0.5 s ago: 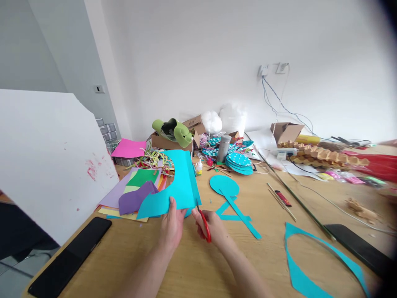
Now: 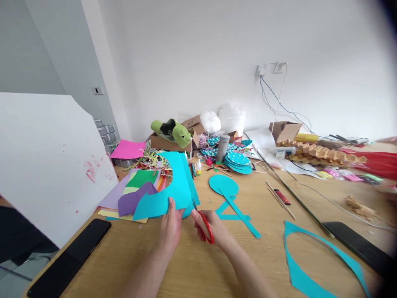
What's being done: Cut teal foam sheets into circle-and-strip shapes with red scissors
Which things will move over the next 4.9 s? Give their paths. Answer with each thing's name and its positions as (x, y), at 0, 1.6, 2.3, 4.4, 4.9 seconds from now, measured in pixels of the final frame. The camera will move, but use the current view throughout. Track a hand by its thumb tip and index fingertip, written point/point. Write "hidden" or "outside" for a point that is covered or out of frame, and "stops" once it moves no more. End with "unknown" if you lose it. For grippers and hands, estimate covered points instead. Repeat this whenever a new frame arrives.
red scissors: (204, 226) (210, 219) stops
right hand: (190, 210)/(197, 229) (198, 205)/(208, 216) stops

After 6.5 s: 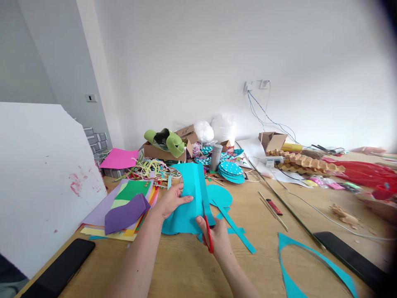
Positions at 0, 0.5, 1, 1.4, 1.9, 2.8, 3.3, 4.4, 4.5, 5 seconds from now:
teal foam sheet with curved cutout: (190, 206) (190, 208) (191, 209) (191, 211) (188, 211) (189, 214) (191, 218) (188, 219) (188, 221) (190, 224)
left hand: (196, 199)/(196, 189) (198, 201)/(197, 193) (198, 202)/(197, 194) (199, 205)/(198, 195) (195, 198)/(195, 193) (200, 202)/(196, 199) (201, 205)/(200, 201) (201, 198)/(199, 199) (201, 199)/(199, 200) (202, 202)/(201, 202)

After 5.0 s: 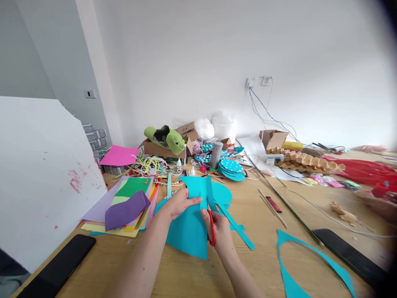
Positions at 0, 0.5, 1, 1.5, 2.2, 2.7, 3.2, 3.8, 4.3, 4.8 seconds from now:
teal foam sheet with curved cutout: (190, 221) (191, 221) (192, 224) (190, 225) (191, 228) (192, 230) (191, 230) (193, 235) stops
left hand: (202, 199)/(201, 199) (203, 200)/(201, 201) (206, 204)/(201, 206) (205, 199)/(203, 200) (206, 201)/(202, 204) (207, 203)/(196, 207) (205, 197)/(201, 204) (207, 200)/(205, 204) (208, 200)/(194, 205) (207, 202)/(198, 205)
right hand: (200, 209)/(208, 225) (202, 208)/(208, 225) (203, 207)/(209, 224) (202, 208)/(206, 224) (204, 207)/(210, 224) (206, 206)/(210, 223) stops

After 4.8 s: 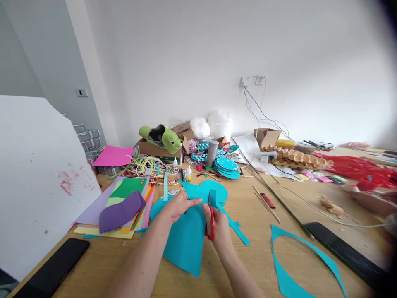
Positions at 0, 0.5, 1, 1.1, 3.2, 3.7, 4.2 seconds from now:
teal foam sheet with curved cutout: (187, 233) (188, 235) (186, 236) (186, 236) (171, 188) (176, 186) (179, 226)
red scissors: (211, 220) (213, 219) (214, 218) (215, 218) hidden outside outside
left hand: (203, 200)/(194, 204) (204, 201)/(192, 205) (203, 204)/(198, 205) (203, 203)/(197, 205) (158, 167)/(155, 174) (146, 174)/(147, 178) (137, 213)/(148, 202)

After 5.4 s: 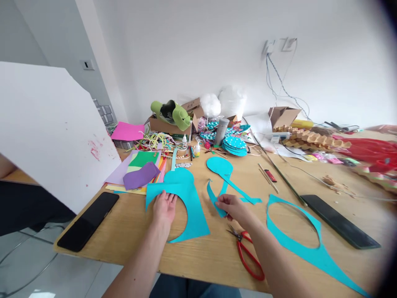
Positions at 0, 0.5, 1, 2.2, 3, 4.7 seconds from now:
teal foam sheet with curved cutout: (191, 205) (191, 207) (192, 206) (192, 207) (204, 201) (192, 189)
red scissors: (247, 252) (247, 252) (247, 252) (247, 252) (247, 252) (224, 187)
teal foam strip: (214, 199) (206, 203) (206, 204) (210, 200) (230, 210) (230, 210)
left hand: (165, 190)/(167, 187) (166, 190)/(167, 188) (165, 191)/(168, 187) (164, 190)/(168, 185) (178, 183)/(177, 188) (191, 170)/(186, 175)
right hand: (217, 203)/(218, 207) (212, 213)/(210, 210) (212, 214)/(212, 211) (218, 210)/(216, 207) (220, 179)/(222, 190) (216, 186)/(218, 186)

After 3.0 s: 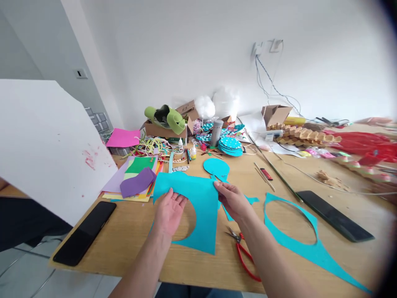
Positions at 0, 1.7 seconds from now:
teal foam sheet with curved cutout: (200, 205) (188, 193)
red scissors: (245, 254) (219, 190)
left hand: (174, 188)/(173, 193) (186, 174)/(182, 180)

